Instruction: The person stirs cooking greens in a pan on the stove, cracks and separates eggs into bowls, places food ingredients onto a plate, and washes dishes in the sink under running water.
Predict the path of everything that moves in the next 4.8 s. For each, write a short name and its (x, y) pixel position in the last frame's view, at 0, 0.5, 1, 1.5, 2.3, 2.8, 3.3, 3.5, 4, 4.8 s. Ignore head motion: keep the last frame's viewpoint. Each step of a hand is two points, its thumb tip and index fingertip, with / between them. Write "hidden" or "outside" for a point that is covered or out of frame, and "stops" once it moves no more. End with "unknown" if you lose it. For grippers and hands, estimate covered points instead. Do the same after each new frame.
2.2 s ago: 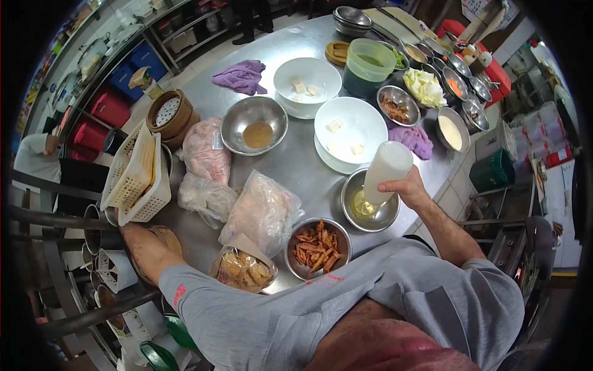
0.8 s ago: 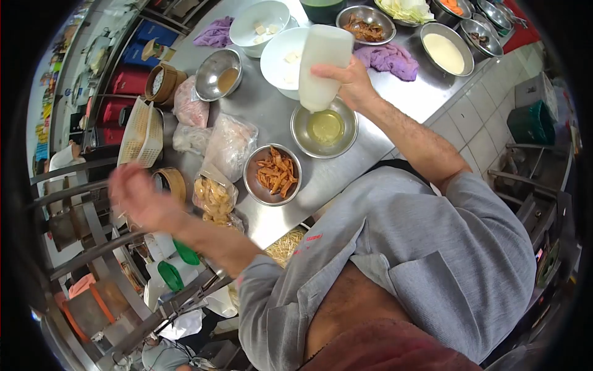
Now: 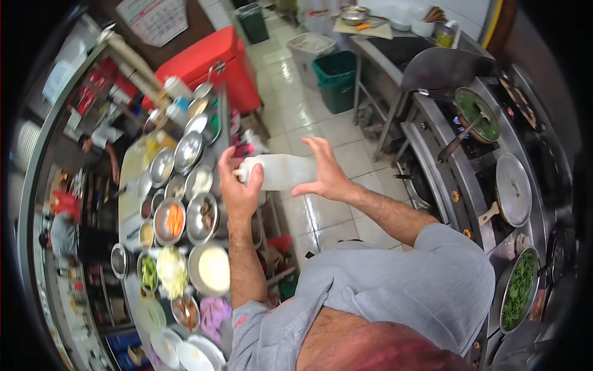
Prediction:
translucent plastic squeeze bottle: (280, 173) (331, 77) (354, 38) (374, 9) outside outside outside (399, 6) outside hidden
white bottle nozzle cap: (244, 173) (320, 73) (348, 35) (371, 13) outside outside outside (399, 3) hidden hidden
left hand: (258, 166)/(235, 152) (331, 72)/(329, 73) (349, 36)/(357, 28) (369, 14)/(380, 9) (392, 0)/outside outside outside (401, 4)/(401, 3) outside (425, 103)/(434, 108)
right hand: (295, 181)/(314, 133) (329, 95)/(336, 81) (347, 48)/(349, 44) (370, 23)/(375, 19) (387, 9)/(395, 2) outside outside (402, 6)/(410, 6) (394, 6)/(401, 7) (349, 194)/(350, 207)

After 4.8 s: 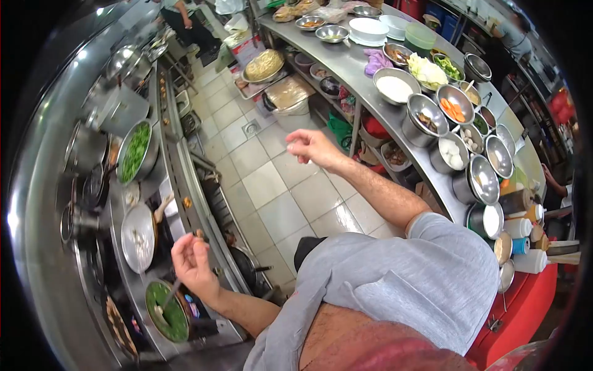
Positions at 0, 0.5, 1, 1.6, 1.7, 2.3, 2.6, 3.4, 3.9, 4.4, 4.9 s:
white egg / eggshell: hidden hidden hidden hidden hidden hidden hidden outside (347, 21) (352, 82) (351, 77)
white egg / eggshell: hidden hidden hidden hidden hidden hidden hidden outside (342, 21) (382, 64) (381, 63)
left hand: (198, 244)/(188, 236) (255, 36)/(255, 36) outside outside outside outside outside outside (333, 12)/(348, 19) (377, 61)/(384, 57) (340, 36)/(349, 34)
right hand: (288, 151)/(287, 145) (335, 43)/(336, 44) (346, 25)/(349, 27) (354, 11)/(360, 14) (353, 12)/(359, 16) (350, 16)/(355, 21) (352, 23)/(358, 29) outside (340, 23)/(351, 16) (348, 79)/(359, 84) (349, 73)/(357, 80)

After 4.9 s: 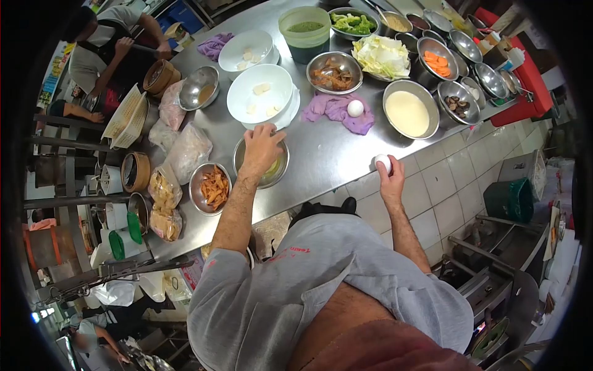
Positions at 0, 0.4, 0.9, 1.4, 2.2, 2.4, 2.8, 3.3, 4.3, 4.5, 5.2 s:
steel bowl of egg whites: (265, 163) (286, 166) (315, 147) stops
white egg / eggshell: (383, 163) (386, 163) (382, 159) (325, 143) (320, 136) (311, 108) (268, 132) (269, 147) stops
egg yolk: hidden hidden hidden hidden hidden (306, 151) (306, 151) (306, 151) (298, 162) (300, 153) (304, 120)
left hand: (277, 150)/(283, 134) (284, 144)/(276, 139) (301, 141)/(292, 126) (325, 152)/(321, 136) (313, 145)/(313, 127) (302, 122)/(301, 102) (281, 132)/(263, 116) (280, 150)/(261, 134) (298, 176)/(275, 151) stops
right hand: (380, 163)/(388, 156) (383, 164)/(389, 157) (390, 151)/(386, 149) (330, 150)/(325, 136) (330, 144)/(323, 127) (316, 120)/(316, 98) (344, 107)/(345, 93) (353, 112)/(351, 103) (291, 144)/(293, 153) (298, 133)/(294, 145) (302, 100)/(297, 110)

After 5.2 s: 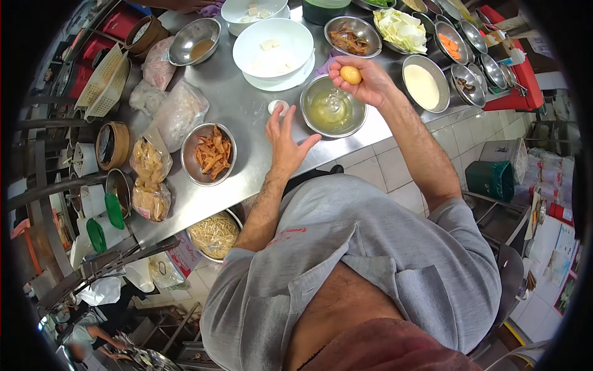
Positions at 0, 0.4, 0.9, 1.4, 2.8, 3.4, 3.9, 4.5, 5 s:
white egg / eggshell: (373, 74) (373, 74) (373, 74) (373, 74) (373, 74) (373, 74) (379, 83) (387, 97) (392, 129)
small steel mixing bowl: hidden outside outside outside hidden (279, 155) (275, 140) stops
egg yolk: (350, 75) (340, 85) hidden hidden (335, 91) (302, 105) (274, 145) stops
left hand: (318, 138)/(294, 108) (329, 17)/outside outside outside outside (301, 177)/(303, 171) (311, 161)/(305, 151) (314, 151)/(309, 142) (314, 158)/(311, 148)
right hand: (341, 55)/(334, 65) (333, 71)/(327, 79) (341, 78)/(336, 86) (348, 63)/(336, 69) (334, 75)/(331, 84) (296, 94)/(293, 107) (369, 71)/(364, 60) (392, 100)/(386, 88) (388, 135)/(396, 121)

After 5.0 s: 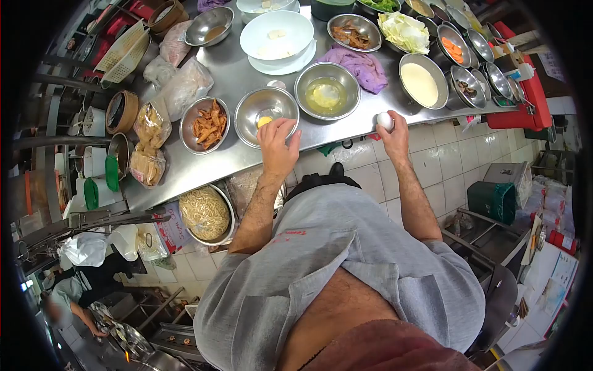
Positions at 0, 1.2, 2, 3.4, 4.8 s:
white egg / eggshell: (385, 121) (390, 121) (334, 86) (330, 82) (334, 68)
left hand: (298, 133)/(295, 122) (326, 115)/(325, 101) (333, 93)/(333, 79) (333, 89)/(331, 75) (329, 77)/(331, 63)
right hand: (379, 125)/(389, 112) (391, 123)/(397, 115) (338, 92)/(333, 81) (333, 86)/(331, 78) (343, 74)/(339, 56)

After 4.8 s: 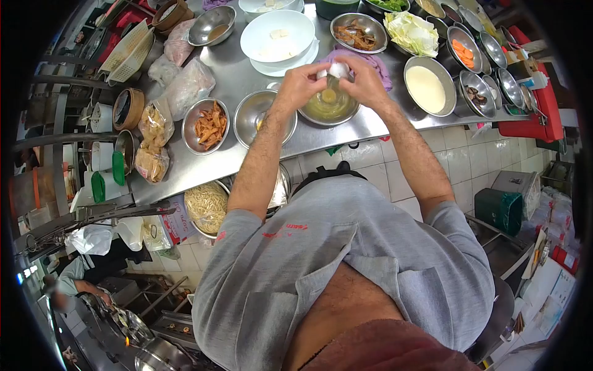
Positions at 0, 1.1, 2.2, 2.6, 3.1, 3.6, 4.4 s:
white egg / eggshell: (273, 86) (273, 86) (273, 86) (273, 86) (270, 85) (268, 85) (332, 64)
white egg / eggshell: (334, 71) (254, 107) (239, 111) (227, 116) (224, 127) (230, 120) (336, 72)
egg yolk: (328, 95) (315, 109) (330, 48) (307, 24) (269, 131) (269, 131) hidden
left hand: (327, 82)/(329, 66) (247, 116)/(248, 102) (232, 121)/(233, 106) (220, 127)/(220, 112) (219, 136)/(219, 122) (225, 129)/(224, 115) (341, 86)/(320, 65)
right hand: (341, 79)/(337, 59) (305, 91)/(310, 103) (308, 32)/(303, 44) (281, 13)/(276, 25) (274, 84)/(274, 79) (273, 89)/(271, 85) (345, 59)/(331, 57)

